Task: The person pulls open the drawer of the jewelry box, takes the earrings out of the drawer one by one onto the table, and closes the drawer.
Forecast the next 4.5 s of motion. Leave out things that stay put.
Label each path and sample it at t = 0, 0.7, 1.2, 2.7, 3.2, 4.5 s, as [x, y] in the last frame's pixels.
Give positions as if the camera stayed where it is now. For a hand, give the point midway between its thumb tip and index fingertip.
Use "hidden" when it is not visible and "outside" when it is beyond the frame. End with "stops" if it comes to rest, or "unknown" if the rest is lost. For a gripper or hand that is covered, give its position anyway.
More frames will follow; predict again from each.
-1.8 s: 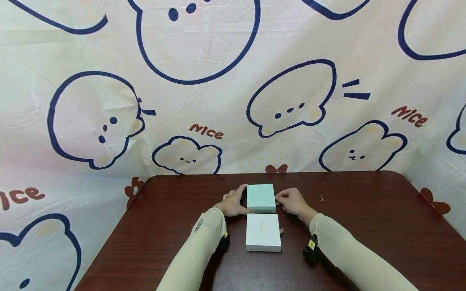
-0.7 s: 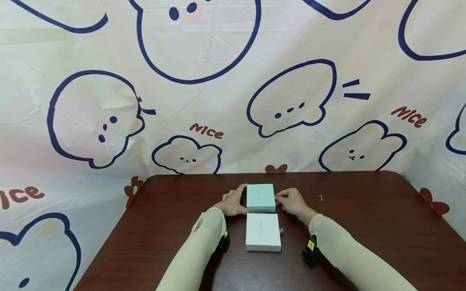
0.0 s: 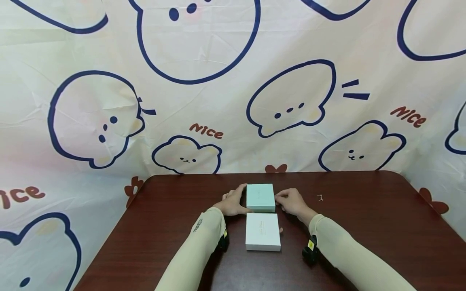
left hand: [246, 196] [246, 196] [245, 196] [240, 195] [237, 195] [235, 201]
right hand: [270, 198] [270, 198] [274, 198] [278, 198] [279, 200] [280, 209]

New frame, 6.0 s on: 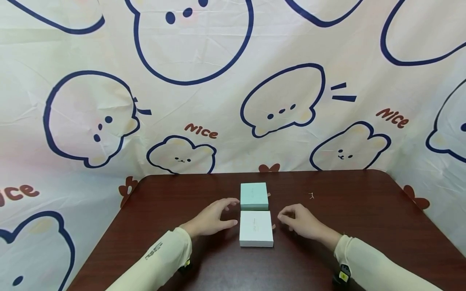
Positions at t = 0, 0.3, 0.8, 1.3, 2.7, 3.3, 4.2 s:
right hand: [273, 218] [272, 221] [271, 224] [269, 227] stops

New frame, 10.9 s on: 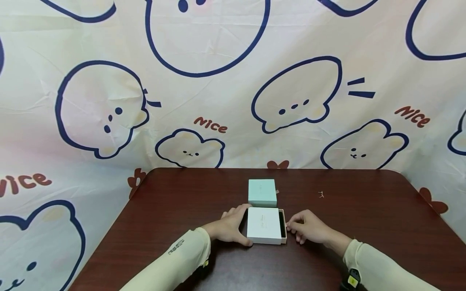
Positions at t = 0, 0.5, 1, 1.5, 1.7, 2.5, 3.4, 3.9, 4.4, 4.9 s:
right hand: [282, 229] [283, 229] [285, 229] [286, 229] [287, 229] [289, 229] [291, 229] [293, 229] [296, 229] [298, 229]

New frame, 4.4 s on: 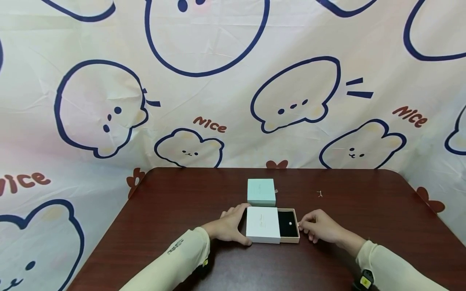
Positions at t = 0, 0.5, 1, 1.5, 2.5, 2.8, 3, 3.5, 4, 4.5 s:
right hand: [295, 228] [297, 229] [298, 228] [300, 228] [304, 228] [305, 228] [307, 228] stops

